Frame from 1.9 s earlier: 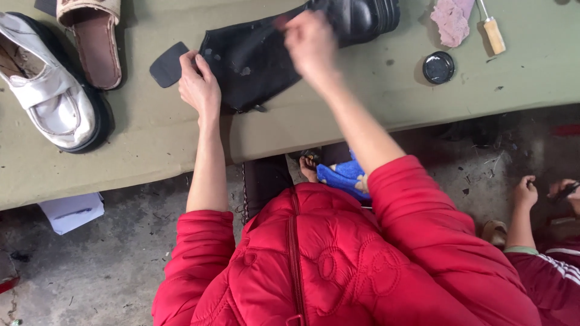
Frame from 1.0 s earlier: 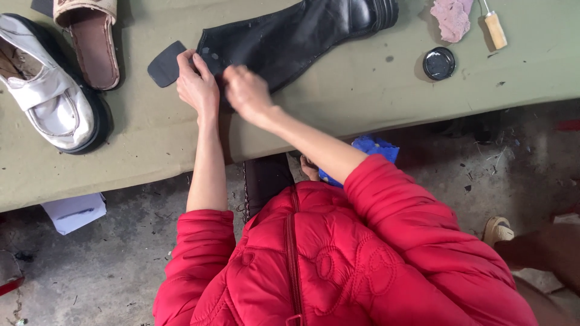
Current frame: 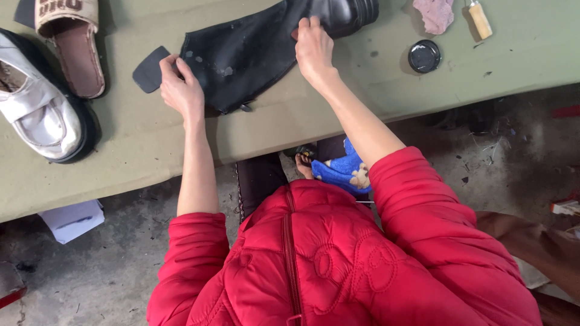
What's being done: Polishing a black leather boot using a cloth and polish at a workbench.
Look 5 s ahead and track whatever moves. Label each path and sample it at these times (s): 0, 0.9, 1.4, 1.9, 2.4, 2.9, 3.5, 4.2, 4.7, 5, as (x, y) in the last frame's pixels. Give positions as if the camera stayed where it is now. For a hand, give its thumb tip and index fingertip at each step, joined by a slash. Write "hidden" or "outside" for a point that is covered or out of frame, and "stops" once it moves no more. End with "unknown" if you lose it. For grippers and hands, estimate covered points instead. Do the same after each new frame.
small reddish-brown polishing cloth: (295, 34) (372, 38) (422, 41) (430, 48) (434, 46) (422, 48) (341, 12) (322, 8) (283, 37) (242, 75)
right hand: (306, 40)/(301, 36) (210, 108)/(212, 110) (426, 39)/(420, 39) (433, 50)/(430, 50) (442, 53)/(440, 50) (425, 51)/(425, 51) (348, 13)/(353, 25) (325, 15)/(326, 19) (284, 44)/(283, 48) (243, 82)/(243, 84)

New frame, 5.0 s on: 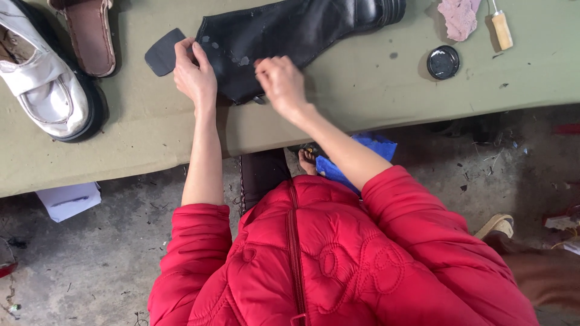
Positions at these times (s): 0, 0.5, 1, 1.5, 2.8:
small reddish-brown polishing cloth: (258, 65) (253, 35) (317, 2) hidden (204, 34)
right hand: (259, 72)/(259, 74) (257, 45)/(250, 45) (320, 7)/(320, 7) (224, 77)/(221, 78) (218, 37)/(209, 38)

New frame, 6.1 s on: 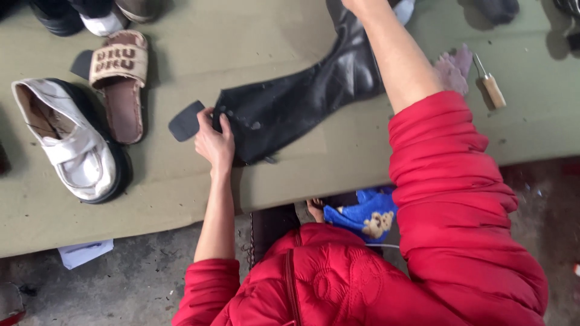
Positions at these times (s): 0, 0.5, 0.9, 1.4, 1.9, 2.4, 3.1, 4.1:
tall black leather boot: (304, 101) (305, 104) (307, 103) (305, 105) (300, 107) (300, 106) (293, 112) (300, 109)
small reddish-brown polishing cloth: hidden hidden hidden (362, 79) (341, 75) (322, 77) (299, 79) (371, 97)
left hand: (223, 117)/(212, 112) (222, 121)/(212, 117) (222, 120)/(212, 116) (222, 121)/(214, 118) (221, 121)/(214, 119) (219, 123)/(212, 120) (214, 124)/(211, 121) (230, 143)/(206, 127)

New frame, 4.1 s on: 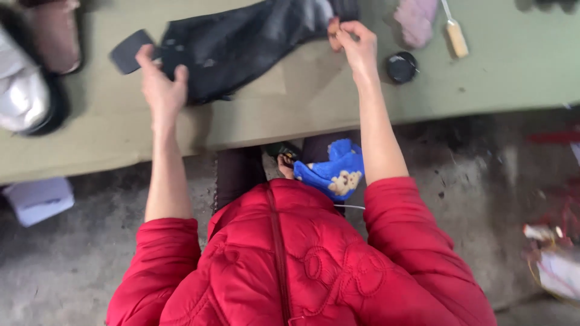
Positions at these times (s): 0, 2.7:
tall black leather boot: (257, 36) (217, 4)
right hand: (338, 31)/(338, 31) outside

